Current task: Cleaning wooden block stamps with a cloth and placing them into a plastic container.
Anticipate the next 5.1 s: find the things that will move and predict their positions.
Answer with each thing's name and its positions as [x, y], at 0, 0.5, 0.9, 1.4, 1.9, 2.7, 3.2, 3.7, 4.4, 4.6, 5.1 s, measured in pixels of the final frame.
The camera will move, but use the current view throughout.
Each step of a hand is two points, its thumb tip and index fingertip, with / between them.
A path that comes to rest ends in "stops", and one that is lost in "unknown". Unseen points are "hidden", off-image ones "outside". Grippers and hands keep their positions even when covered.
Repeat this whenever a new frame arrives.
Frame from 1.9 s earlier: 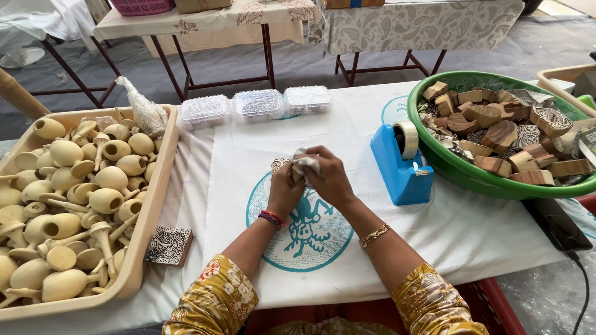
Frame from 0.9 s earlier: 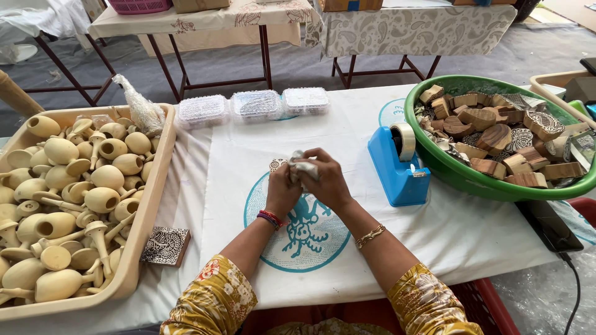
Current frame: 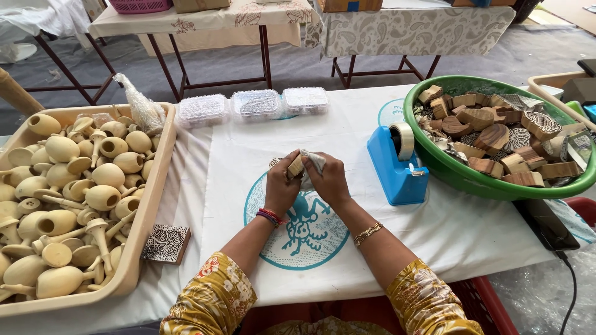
round carved wooden block stamp: [296, 167] [298, 166] [291, 172] [293, 171] [298, 164] [284, 170] [294, 163] [285, 173] [290, 171] [289, 171] [296, 161]
small white cleaning cloth: [313, 165] [314, 164] [297, 164] [300, 167] [312, 162] [292, 170] [309, 162] [292, 171] [301, 167] [300, 168] [313, 162]
left hand: [301, 172]/[300, 150] [299, 172]/[299, 149] [295, 166]/[295, 163] [299, 169]/[300, 160] [297, 174]/[299, 150] [291, 165]/[287, 145] [294, 171]/[297, 151] [295, 168]/[290, 159] [291, 167]/[290, 158] [292, 167]/[291, 160] [300, 169]/[297, 154]
right hand: [303, 159]/[304, 158] [303, 160]/[306, 172] [292, 168]/[297, 152] [294, 167]/[299, 153] [294, 167]/[301, 167] [290, 178]/[287, 156] [293, 167]/[301, 163] [290, 179]/[288, 153] [292, 173]/[294, 153] [293, 174]/[294, 157] [295, 171]/[302, 161]

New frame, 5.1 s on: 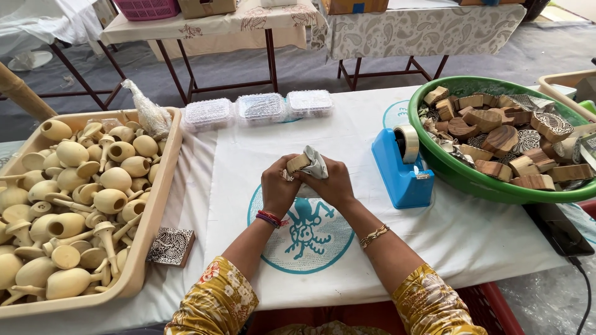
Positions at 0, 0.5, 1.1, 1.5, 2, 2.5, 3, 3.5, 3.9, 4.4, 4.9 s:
round carved wooden block stamp: [298, 164] [297, 167] [298, 170] [295, 173] [295, 162] [293, 162] [298, 150] [307, 163] [309, 164] [312, 167] [311, 169]
small white cleaning cloth: [316, 165] [322, 161] [315, 170] [309, 168] [323, 177] [316, 155] [321, 155] [323, 164] [324, 160] [329, 168] [328, 168]
left hand: [302, 172]/[299, 157] [310, 168]/[298, 159] [308, 173]/[303, 161] [300, 174]/[300, 169] [303, 163]/[295, 154] [288, 155]/[293, 150] [286, 137]/[295, 140] [301, 149]/[309, 154] [303, 150]/[311, 157] [303, 152]/[313, 158] [305, 152]/[316, 159]
right hand: [297, 174]/[305, 164] [315, 155]/[316, 163] [312, 157]/[306, 170] [301, 165]/[304, 149] [323, 197]/[319, 162] [311, 159]/[310, 154] [316, 166]/[315, 156] [308, 173]/[307, 150] [314, 154]/[311, 154] [316, 173]/[312, 156] [316, 175]/[316, 161]

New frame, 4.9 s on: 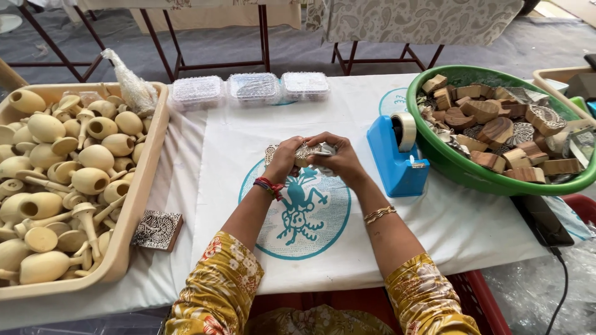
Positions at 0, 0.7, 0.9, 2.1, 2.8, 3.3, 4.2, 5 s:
round carved wooden block stamp: [303, 155] [291, 139] [292, 138] [297, 151] [299, 156] [305, 149] [302, 155] [299, 155]
small white cleaning cloth: [320, 154] [323, 157] [319, 130] [318, 148] [318, 150] [325, 139] [315, 143] [316, 148]
left hand: [297, 137]/[308, 145] [279, 125]/[290, 130] [282, 125]/[291, 127] [294, 134]/[305, 141] [298, 137]/[308, 144] [297, 133]/[308, 140] [299, 136]/[311, 142] [295, 135]/[306, 142]
right hand: [308, 161]/[308, 147] [327, 165]/[317, 150] [325, 133]/[314, 126] [308, 153]/[303, 133] [308, 156]/[306, 138] [323, 134]/[310, 128] [309, 152]/[313, 138] [308, 156]/[309, 137]

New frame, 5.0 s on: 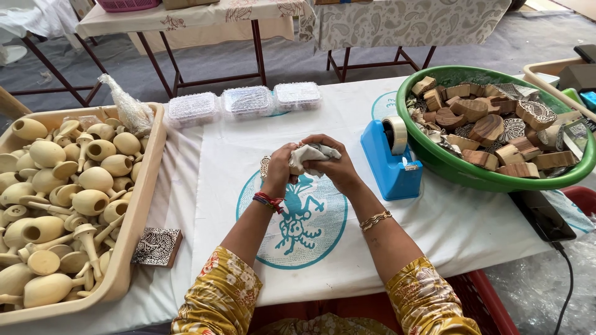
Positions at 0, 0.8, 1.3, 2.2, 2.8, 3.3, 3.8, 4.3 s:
round carved wooden block stamp: [295, 164] [286, 144] [287, 143] [298, 146] stops
left hand: [290, 144]/[301, 150] [273, 133]/[278, 135] [274, 134]/[281, 133] [303, 148]/[299, 137] [303, 147]/[298, 137] [302, 148]/[298, 139] stops
right hand: [303, 164]/[303, 145] [302, 147]/[295, 145] [302, 149]/[298, 149] [307, 152]/[308, 142] [306, 151]/[308, 143] stops

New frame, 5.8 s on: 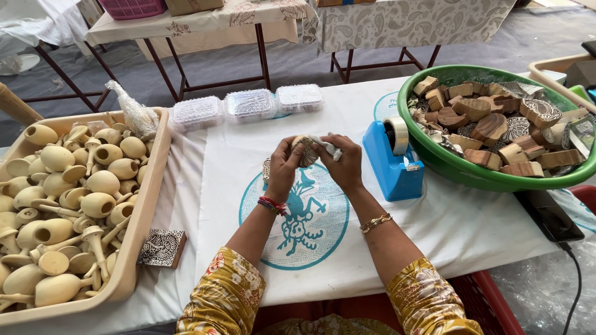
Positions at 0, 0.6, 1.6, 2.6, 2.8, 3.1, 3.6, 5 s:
small white cleaning cloth: [329, 150] [319, 157] [317, 162] [318, 164] [321, 160] [317, 165] [317, 159] [318, 151]
left hand: [300, 145]/[304, 138] [300, 146]/[303, 140] [299, 146]/[301, 140] [300, 145]/[303, 140] [301, 145]/[303, 142] [300, 144]/[303, 140] [300, 145]/[295, 135] [315, 164]/[311, 151]
right hand: [315, 146]/[320, 138] [308, 150]/[307, 147] [307, 154]/[307, 151] [307, 153]/[309, 152] [307, 153]/[315, 152] [308, 152]/[308, 155] [310, 147]/[312, 152] [320, 141]/[314, 140]

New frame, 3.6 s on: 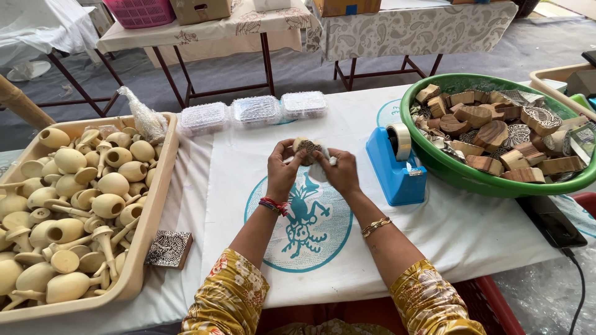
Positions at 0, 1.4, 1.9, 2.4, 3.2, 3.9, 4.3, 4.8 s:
round carved wooden block stamp: [304, 151] [313, 163] [304, 169] [307, 168] [319, 169] [318, 168] [309, 168] [303, 171]
small white cleaning cloth: [320, 165] [321, 157] [301, 154] [305, 153] [323, 166] [333, 162] [323, 167] [322, 168]
left hand: [303, 150]/[299, 141] [318, 169]/[315, 156] [312, 163]/[309, 166] [313, 166]/[308, 167] [319, 172]/[319, 157] [324, 174]/[318, 151] [305, 159]/[296, 163] [283, 148]/[281, 151]
right hand: [314, 153]/[315, 157] [323, 147]/[317, 145] [304, 161]/[304, 149] [307, 158]/[308, 147] [325, 148]/[316, 157] [331, 148]/[324, 145] [308, 189]/[313, 153] [318, 180]/[310, 155]

